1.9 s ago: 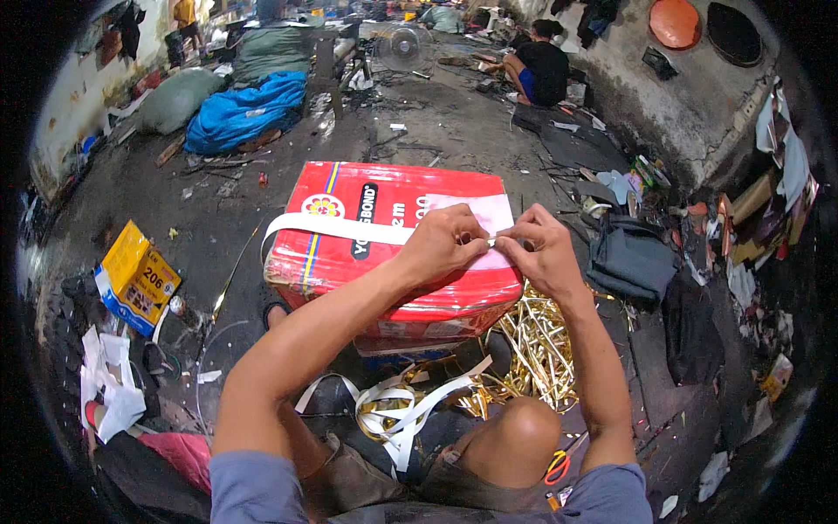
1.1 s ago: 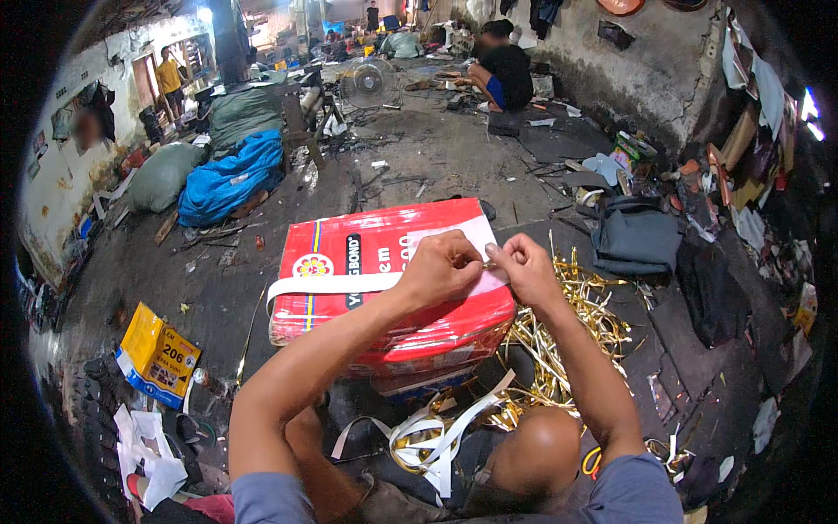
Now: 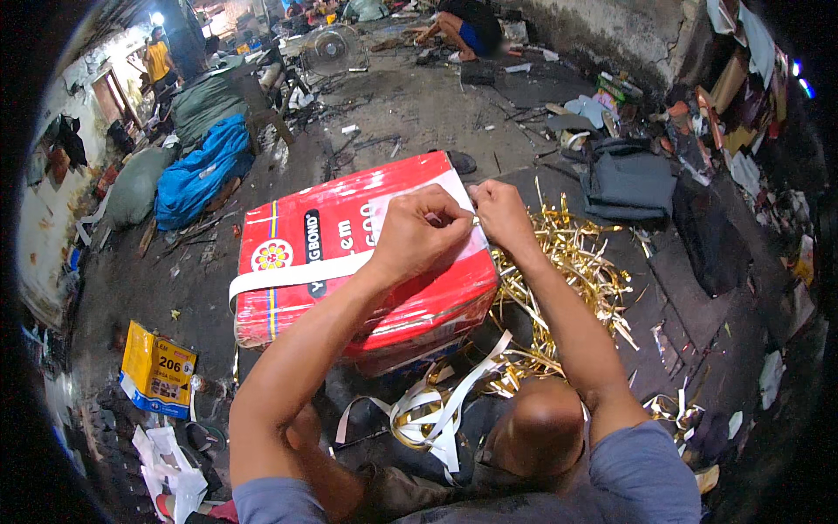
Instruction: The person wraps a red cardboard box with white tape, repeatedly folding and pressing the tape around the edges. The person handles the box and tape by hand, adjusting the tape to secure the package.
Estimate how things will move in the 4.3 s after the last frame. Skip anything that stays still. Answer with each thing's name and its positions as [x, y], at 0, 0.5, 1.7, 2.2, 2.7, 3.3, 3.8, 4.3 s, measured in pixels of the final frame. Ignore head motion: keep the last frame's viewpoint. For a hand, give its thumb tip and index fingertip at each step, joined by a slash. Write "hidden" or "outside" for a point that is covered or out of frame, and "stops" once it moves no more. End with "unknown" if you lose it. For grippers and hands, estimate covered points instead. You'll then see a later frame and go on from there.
white and gold tape strip: [312, 272] [354, 268] [454, 259] [471, 267] [474, 276] hidden hidden hidden
white and gold tape strip: hidden hidden hidden hidden hidden [448, 396] [484, 412] [375, 298]
left hand: [465, 223]/[461, 223] [459, 219]/[458, 225] [448, 226]/[453, 222] [448, 231]/[462, 220] [456, 261]/[464, 216] [448, 423]/[439, 416] [473, 414]/[467, 401] [222, 350]/[229, 360]
right hand: [470, 188]/[475, 201] [469, 258]/[471, 265] [494, 310]/[499, 309] [514, 311]/[519, 309] [518, 318]/[522, 312] [648, 272]/[646, 275] [493, 427]/[468, 388] [538, 249]/[528, 242]

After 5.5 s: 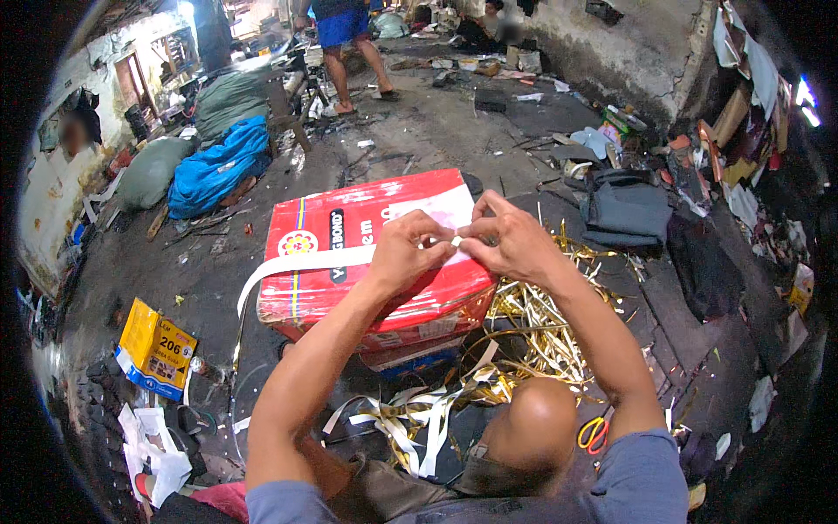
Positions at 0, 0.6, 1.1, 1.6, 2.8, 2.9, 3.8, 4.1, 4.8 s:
white and gold tape strip: [295, 262] [304, 257] [312, 264] [330, 266] [479, 259] [474, 262] [481, 286] [471, 294] hidden
left hand: [449, 246]/[449, 238] [449, 238]/[447, 238] [468, 233]/[465, 231] [474, 230]/[472, 232] [483, 233]/[483, 232] [472, 235]/[472, 235] [467, 240]/[479, 230] [467, 248]/[479, 229] [479, 394]/[467, 377]
right hand: [469, 247]/[465, 235] [466, 233]/[476, 232] [475, 216]/[484, 231] [493, 222]/[489, 241] [476, 310]/[479, 311] [469, 317]/[473, 317] [501, 328]/[502, 331] [504, 333]/[507, 334] [665, 287]/[665, 292]

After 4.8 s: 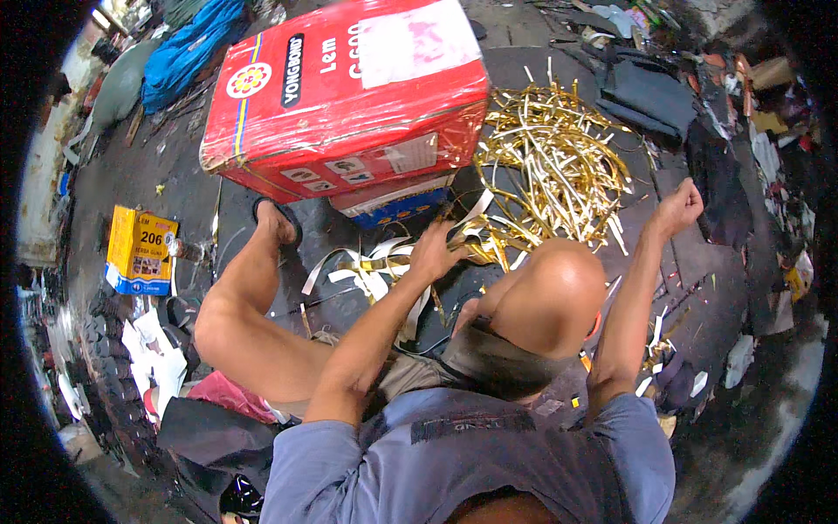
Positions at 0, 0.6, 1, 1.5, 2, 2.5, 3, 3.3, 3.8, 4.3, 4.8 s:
white and gold tape strip: [461, 225] [484, 244] [248, 180] [323, 70] [268, 85] [268, 76] [254, 83] [266, 79] [274, 80] [267, 82] [262, 91]
left hand: [464, 247]/[453, 228] [446, 228]/[468, 212] [70, 162]/[59, 142] [289, 35]/outside [396, 57]/[406, 43] [387, 50]/[391, 42] [382, 53]/[387, 46] [398, 51]/[397, 49] [400, 50]/[399, 51] [413, 68]/[415, 56] [428, 56]/[424, 55]
right hand: [680, 174]/[679, 180] [520, 228]/[510, 153] [437, 248]/[428, 250] [414, 47]/[420, 44] [559, 87]/[570, 82] [703, 220]/[718, 223] [652, 85]/[655, 73] [427, 50]/[425, 41] [425, 54]/[436, 53] [440, 60]/[451, 59] [453, 51]/[457, 49]

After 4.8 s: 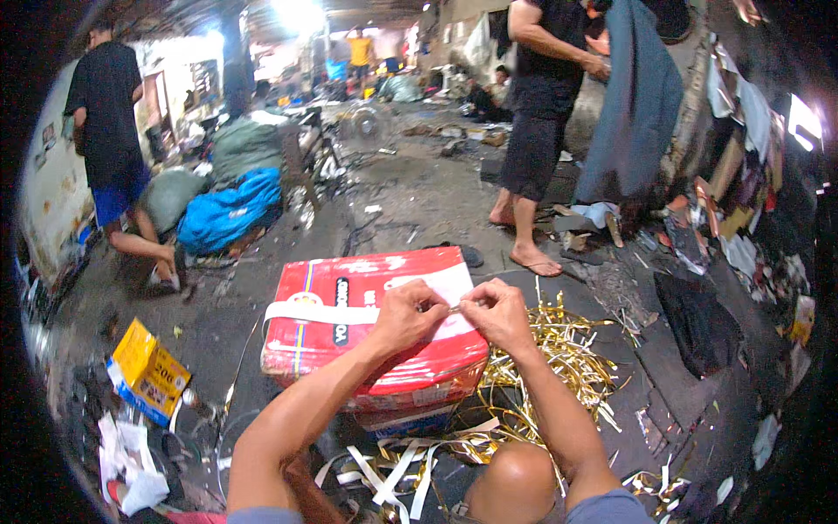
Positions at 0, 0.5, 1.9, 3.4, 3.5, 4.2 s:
white and gold tape strip: [314, 313] [314, 313] [329, 318] [490, 320] [505, 317] [476, 314]
left hand: [446, 310]/[443, 307] [441, 304]/[439, 303] [456, 304]/[456, 305] [462, 305]/[462, 304] [469, 307]/[471, 302] [457, 316]/[456, 301]
right hand: [464, 305]/[467, 301] [462, 301]/[469, 284] [487, 270]/[474, 303] [509, 395]/[497, 404] [552, 382]/[548, 388] [480, 308]/[483, 308]

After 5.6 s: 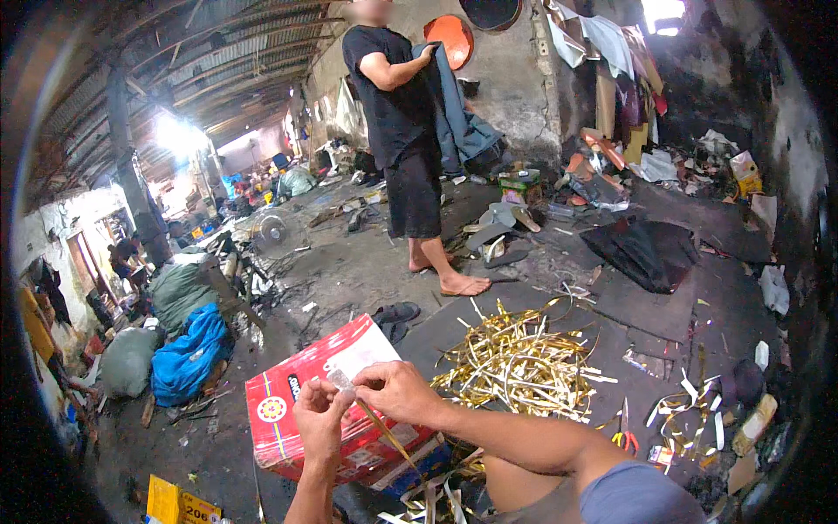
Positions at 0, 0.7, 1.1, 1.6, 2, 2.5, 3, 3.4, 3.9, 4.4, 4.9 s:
white and gold tape strip: [384, 430] [399, 448] [377, 447] [393, 443] [389, 441] [410, 421] [401, 415] [405, 395] [401, 415] [409, 430] [403, 429]
left hand: [344, 390]/[337, 396] [342, 390]/[339, 393] [343, 393]/[348, 403] [346, 394]/[354, 402] [344, 403]/[352, 411] [375, 393]/[373, 395] [360, 382]/[363, 385] [370, 381]/[376, 387] [376, 384]/[375, 386] [385, 390]/[385, 388] [374, 397]/[374, 396]
right hand: [355, 391]/[352, 390] [360, 395]/[364, 395] [353, 387]/[353, 395] [343, 391]/[350, 394] [352, 408]/[356, 408] [383, 394]/[385, 385] [388, 365]/[390, 361] [398, 370]/[400, 369] [389, 385]/[395, 384] [397, 386]/[399, 386] [384, 397]/[387, 395]

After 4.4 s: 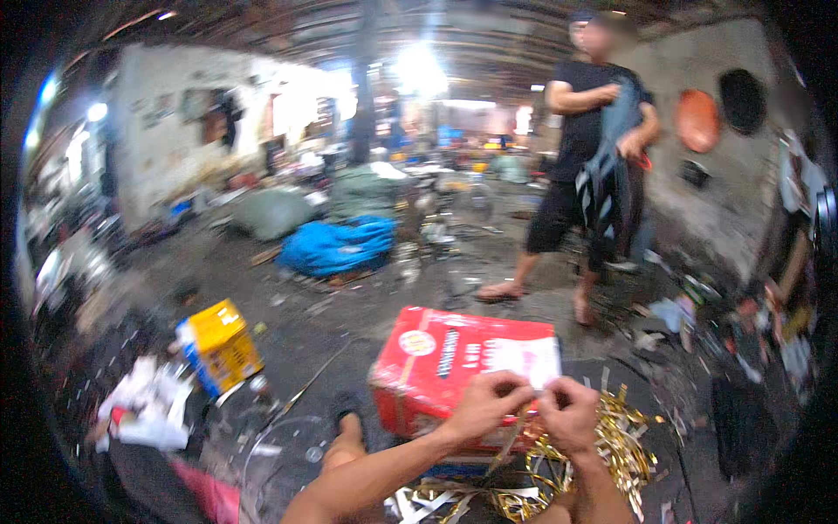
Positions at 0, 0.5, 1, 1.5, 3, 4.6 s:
white and gold tape strip: [513, 435] [513, 431] [494, 425] [496, 442] [500, 411] [500, 423]
left hand: [526, 391]/[523, 390] [514, 391]/[511, 391] [498, 376]/[498, 377] [508, 394]/[505, 396] [501, 389]/[496, 387] [503, 373]/[501, 385]
right hand: [536, 394]/[536, 396] [524, 397]/[528, 397] [519, 377]/[519, 384] [518, 385]/[517, 392] [509, 392]/[509, 393] [516, 376]/[511, 389]

